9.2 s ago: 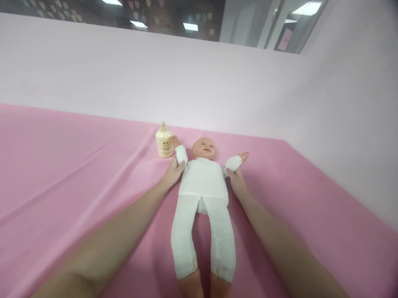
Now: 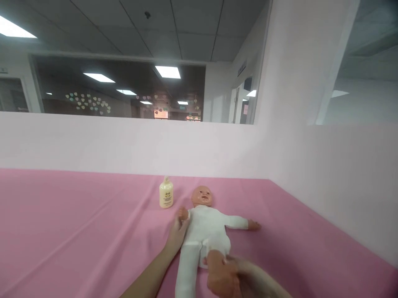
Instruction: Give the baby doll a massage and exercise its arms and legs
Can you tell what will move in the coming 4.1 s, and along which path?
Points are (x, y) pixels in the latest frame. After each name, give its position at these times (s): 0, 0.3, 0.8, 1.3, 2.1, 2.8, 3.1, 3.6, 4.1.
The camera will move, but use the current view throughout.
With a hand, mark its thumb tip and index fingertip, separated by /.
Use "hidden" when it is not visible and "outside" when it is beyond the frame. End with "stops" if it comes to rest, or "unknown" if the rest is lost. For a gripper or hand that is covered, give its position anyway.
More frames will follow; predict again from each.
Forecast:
left hand: (189, 218)/(187, 213) (194, 226)/(194, 214) (182, 214)/(179, 206) (181, 213)/(177, 205) (183, 215)/(182, 209) (181, 214)/(178, 208) (189, 223)/(193, 212) (181, 214)/(179, 207) (175, 212)/(171, 205)
right hand: (220, 252)/(212, 266) (215, 243)/(209, 256) (239, 295)/outside outside (238, 253)/(224, 281) outside (238, 252)/(225, 272) unknown

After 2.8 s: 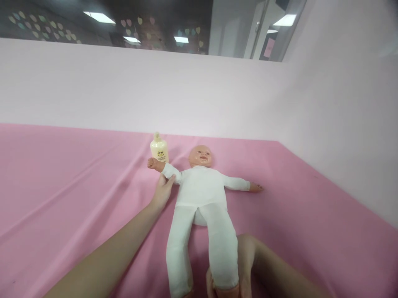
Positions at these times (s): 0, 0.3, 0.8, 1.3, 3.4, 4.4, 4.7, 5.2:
left hand: (175, 175)/(172, 168) (183, 185)/(188, 174) (174, 176)/(172, 168) (167, 173)/(164, 166) (184, 183)/(186, 172) (177, 176)/(177, 169) (184, 184)/(187, 173) (177, 177)/(177, 171)
right hand: outside (238, 221)/(220, 240) unknown

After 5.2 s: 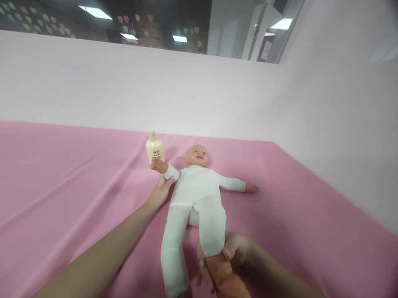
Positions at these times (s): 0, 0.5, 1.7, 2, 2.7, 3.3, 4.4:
right hand: (225, 253)/(208, 274) (231, 276)/(210, 282) (215, 264)/(192, 267) (220, 249)/(194, 258) (216, 218)/(199, 237) (215, 217)/(200, 233) unknown

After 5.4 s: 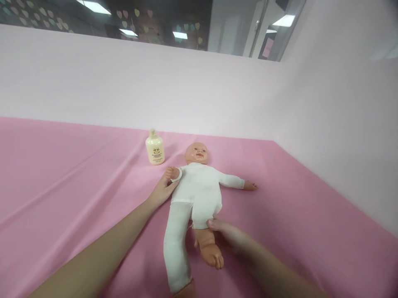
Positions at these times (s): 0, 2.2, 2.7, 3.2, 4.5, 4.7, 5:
right hand: (208, 222)/(195, 230) (211, 237)/(193, 242) (219, 202)/(202, 216) (219, 202)/(202, 213) (225, 232)/(204, 258) (219, 204)/(202, 227) (217, 201)/(203, 223)

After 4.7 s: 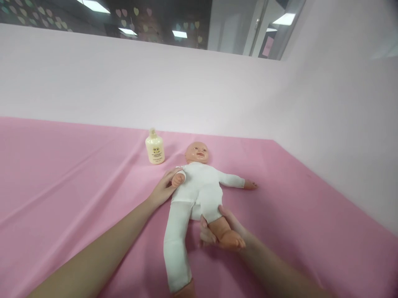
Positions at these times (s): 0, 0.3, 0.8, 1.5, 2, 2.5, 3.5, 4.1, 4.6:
left hand: (182, 181)/(182, 169) (182, 181)/(182, 169) (180, 178)/(180, 171) (177, 176)/(179, 171) (180, 178)/(182, 177) (180, 178)/(182, 176) (181, 179)/(182, 178) stops
right hand: (219, 202)/(203, 226) (218, 200)/(203, 222) (221, 209)/(201, 237) (222, 238)/(199, 254) unknown

